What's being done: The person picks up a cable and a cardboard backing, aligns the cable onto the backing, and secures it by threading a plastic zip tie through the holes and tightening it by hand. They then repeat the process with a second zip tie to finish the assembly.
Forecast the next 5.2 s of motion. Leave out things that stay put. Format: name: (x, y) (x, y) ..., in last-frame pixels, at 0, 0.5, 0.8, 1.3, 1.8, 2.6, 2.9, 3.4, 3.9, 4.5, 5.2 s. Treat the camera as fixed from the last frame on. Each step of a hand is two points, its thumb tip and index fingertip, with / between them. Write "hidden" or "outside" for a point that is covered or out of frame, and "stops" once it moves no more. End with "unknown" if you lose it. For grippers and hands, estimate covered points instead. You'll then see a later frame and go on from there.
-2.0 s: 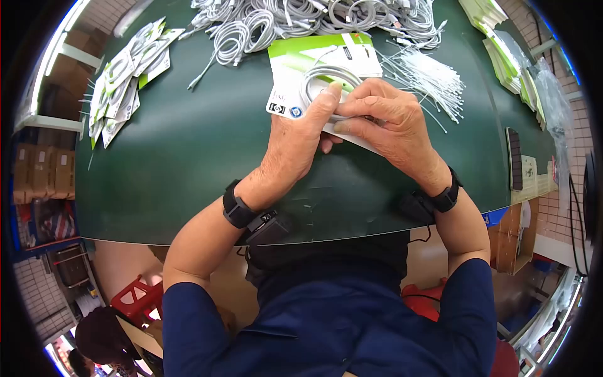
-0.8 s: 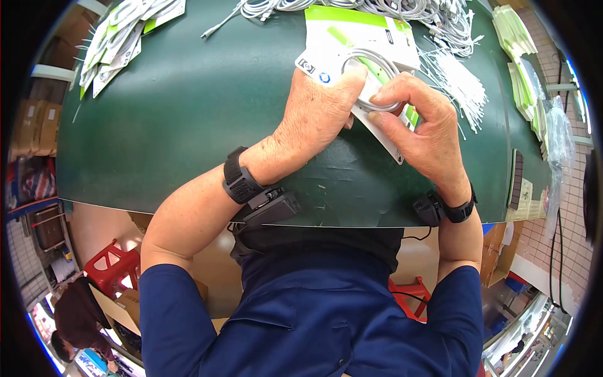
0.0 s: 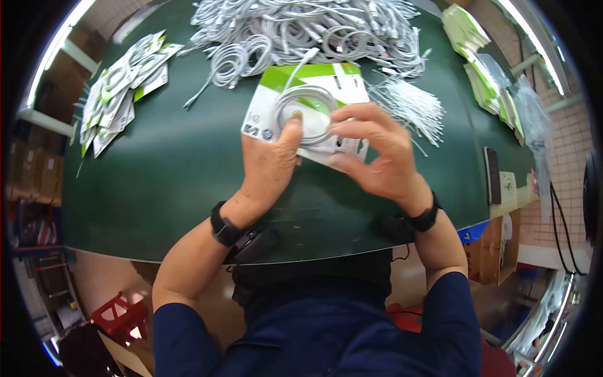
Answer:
green and white cardboard backing: (307, 120) (299, 113) (302, 114) (307, 117) (309, 119) (354, 169) (358, 196) (365, 234) (365, 235) (364, 233) (348, 180)
coiled white USB cable: (307, 115) (294, 108) (294, 108) (296, 112) (299, 115) (359, 187) (392, 219) (425, 265) (426, 263) (426, 261) (372, 196)
white plastic zip tie: hidden hidden hidden hidden hidden hidden (391, 107) (412, 178) (396, 183) (382, 186) (374, 147)
left hand: (300, 116)/(298, 103) (289, 108)/(283, 95) (286, 109)/(280, 98) (290, 111)/(281, 97) (292, 113)/(283, 97) (342, 192)/(355, 159) (334, 196)/(357, 175) (343, 238)/(370, 220) (342, 238)/(370, 218) (339, 233)/(371, 215) (343, 186)/(356, 159)
right hand: (335, 157)/(333, 130) (394, 110)/(394, 100) (390, 121)/(389, 116) (382, 121)/(387, 116) (394, 105)/(394, 104) (392, 104)/(393, 101) (391, 110)/(392, 105) (384, 178)/(394, 174) (372, 185)/(378, 180) (366, 191)/(370, 188) (385, 110)/(380, 93)

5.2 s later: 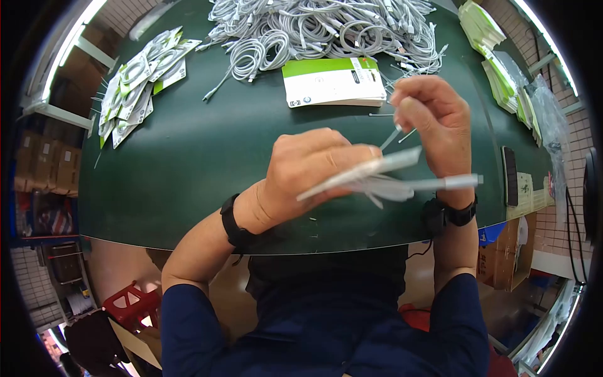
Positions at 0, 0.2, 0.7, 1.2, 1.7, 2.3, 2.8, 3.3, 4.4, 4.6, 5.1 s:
green and white cardboard backing: (363, 172) (335, 96) (316, 69) (305, 71) (315, 86) (320, 88) (320, 90) (322, 93) (334, 85) (336, 85) (333, 80)
coiled white USB cable: (386, 188) (346, 106) (314, 67) (310, 76) (314, 82) (321, 90) (323, 92) (328, 94) (336, 87) stops
white plastic zip tie: (390, 139) (327, 155) (320, 118) (313, 123) hidden hidden hidden hidden (335, 141) (335, 143) (339, 146)
left hand: (358, 178)/(372, 151) (329, 103)/(330, 97) (303, 67)/(302, 63) (301, 77)/(303, 76) (307, 83)/(306, 81) (316, 92)/(315, 84) (318, 97)/(319, 91) (320, 98)/(322, 95) (327, 95)/(324, 88) (328, 94)/(326, 87) (327, 92)/(323, 80)
right hand: (400, 103)/(396, 87) (431, 84)/(433, 78) (339, 138)/(341, 118) (333, 128)/(332, 120) (348, 116)/(348, 109) (330, 134)/(327, 128) (327, 133)/(331, 126) (334, 127)/(329, 125) (337, 135)/(340, 131) stops

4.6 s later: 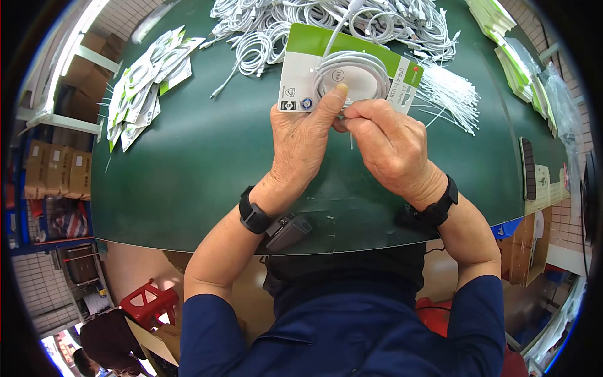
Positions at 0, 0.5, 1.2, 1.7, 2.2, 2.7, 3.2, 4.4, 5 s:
white plastic zip tie: (351, 138) (355, 142) (347, 145) (345, 146) (364, 116) (371, 84) hidden (356, 126) (354, 127)
left hand: (340, 86)/(338, 78) (339, 84)/(334, 71) (343, 87)/(339, 72) (344, 88)/(340, 74) (349, 95)/(345, 84) (352, 99)/(349, 89) (351, 96)/(350, 89) (348, 94)/(343, 81) (346, 92)/(345, 83)
right hand: (352, 130)/(357, 125) (350, 129)/(356, 129) (350, 147)/(354, 145) (345, 152)/(351, 150) (356, 114)/(367, 108) (364, 101)/(369, 93) (372, 118)/(357, 102) (373, 122)/(365, 116) (370, 124)/(363, 118)

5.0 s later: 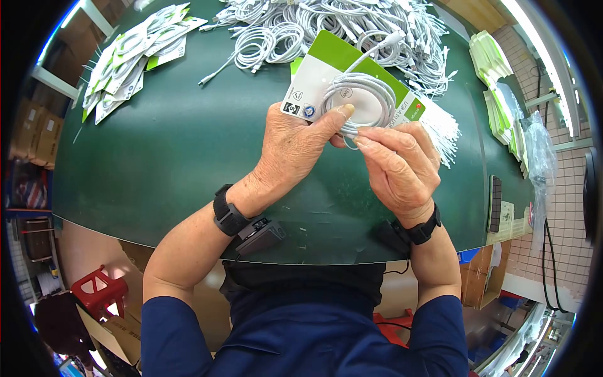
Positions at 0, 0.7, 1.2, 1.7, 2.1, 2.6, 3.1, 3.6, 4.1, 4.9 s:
green and white cardboard backing: (351, 92) (355, 100) (358, 101) (352, 97) (371, 107) (376, 122) (381, 132) (381, 131) (380, 135) (369, 154)
coiled white USB cable: (358, 103) (362, 110) (362, 106) (358, 104) (367, 121) (374, 140) (375, 148) (373, 146) (372, 148) (367, 164)
white plastic zip tie: (350, 145) (348, 147) (350, 143) (349, 132) (358, 138) hidden hidden hidden hidden hidden
left hand: (349, 109)/(349, 100) (354, 119)/(353, 110) (354, 117)/(353, 108) (350, 110)/(350, 99) (358, 120)/(358, 92) (366, 133)/(370, 117) (367, 140)/(373, 123) (367, 140)/(372, 125) (367, 144)/(371, 124) (361, 165)/(370, 148)
right hand: (364, 145)/(363, 139) (363, 135)/(363, 129) (358, 136)/(361, 130) (413, 107)/(418, 99) (423, 90)/(419, 82) (400, 124)/(375, 112) (395, 146)/(380, 116) (393, 134)/(371, 113) (400, 142)/(380, 114) (361, 126)/(364, 130)

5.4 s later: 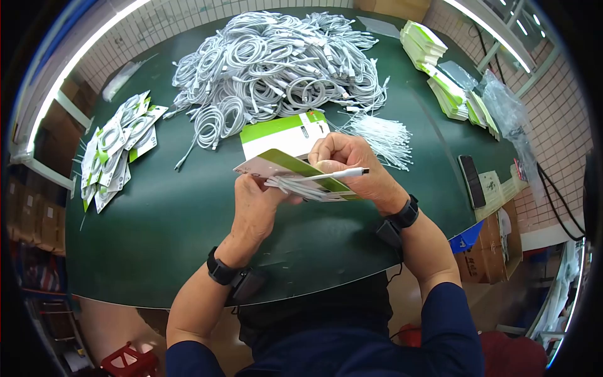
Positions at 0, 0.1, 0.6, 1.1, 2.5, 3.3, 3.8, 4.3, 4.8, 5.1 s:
green and white cardboard backing: (300, 175) (299, 172) (282, 150) (296, 177) (297, 177) (294, 179) (293, 180) (306, 192) (309, 192) (316, 191)
coiled white USB cable: (300, 187) (298, 182) (285, 154) (293, 179) (293, 184) (293, 186) (292, 187) (300, 199) (304, 198) (311, 197)
white plastic zip tie: hidden hidden hidden hidden hidden hidden hidden (292, 179) (299, 180) (307, 177)
left hand: (289, 183)/(295, 168) (290, 183)/(295, 167) (280, 163)/(278, 150) (282, 170)/(264, 139) (275, 183)/(274, 181) (273, 186)/(276, 182) (271, 186)/(273, 182) (283, 198)/(284, 194) (285, 198)/(288, 194) (294, 195)/(297, 192)
right hand: (318, 167)/(324, 167) (317, 166)/(319, 165) (319, 153)/(316, 137) (323, 161)/(315, 147) (311, 175)/(310, 165) (308, 177)/(306, 168) (306, 179)/(306, 170) (357, 144)/(356, 134) (353, 148)/(353, 143) (354, 138)/(353, 135)

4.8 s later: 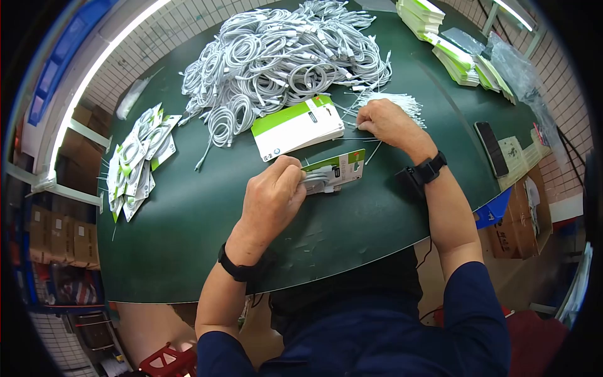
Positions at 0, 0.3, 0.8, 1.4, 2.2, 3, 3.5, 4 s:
green and white cardboard backing: (318, 174) (326, 172) (331, 179) (333, 183) (335, 183) (332, 185) (321, 197) (317, 200)
coiled white USB cable: (315, 180) (321, 178) (328, 183) (329, 188) (329, 189) (329, 190) (317, 200) (316, 198)
white plastic zip tie: hidden hidden (365, 95) (333, 136) (322, 157) (330, 191) (314, 162) (305, 174)
left hand: (297, 182)/(298, 178) (305, 179)/(306, 175) (311, 187)/(310, 182) (310, 189)/(312, 185) (310, 188)/(311, 187) (310, 190)/(310, 190) (301, 195)/(303, 184) (302, 190)/(305, 180)
right hand: (363, 126)/(363, 121) (362, 116)/(361, 114) (362, 86)/(363, 83) (331, 119)/(329, 120) (320, 140)/(318, 143) (317, 172)/(312, 172) (328, 145)/(318, 137) (307, 171)/(314, 165)

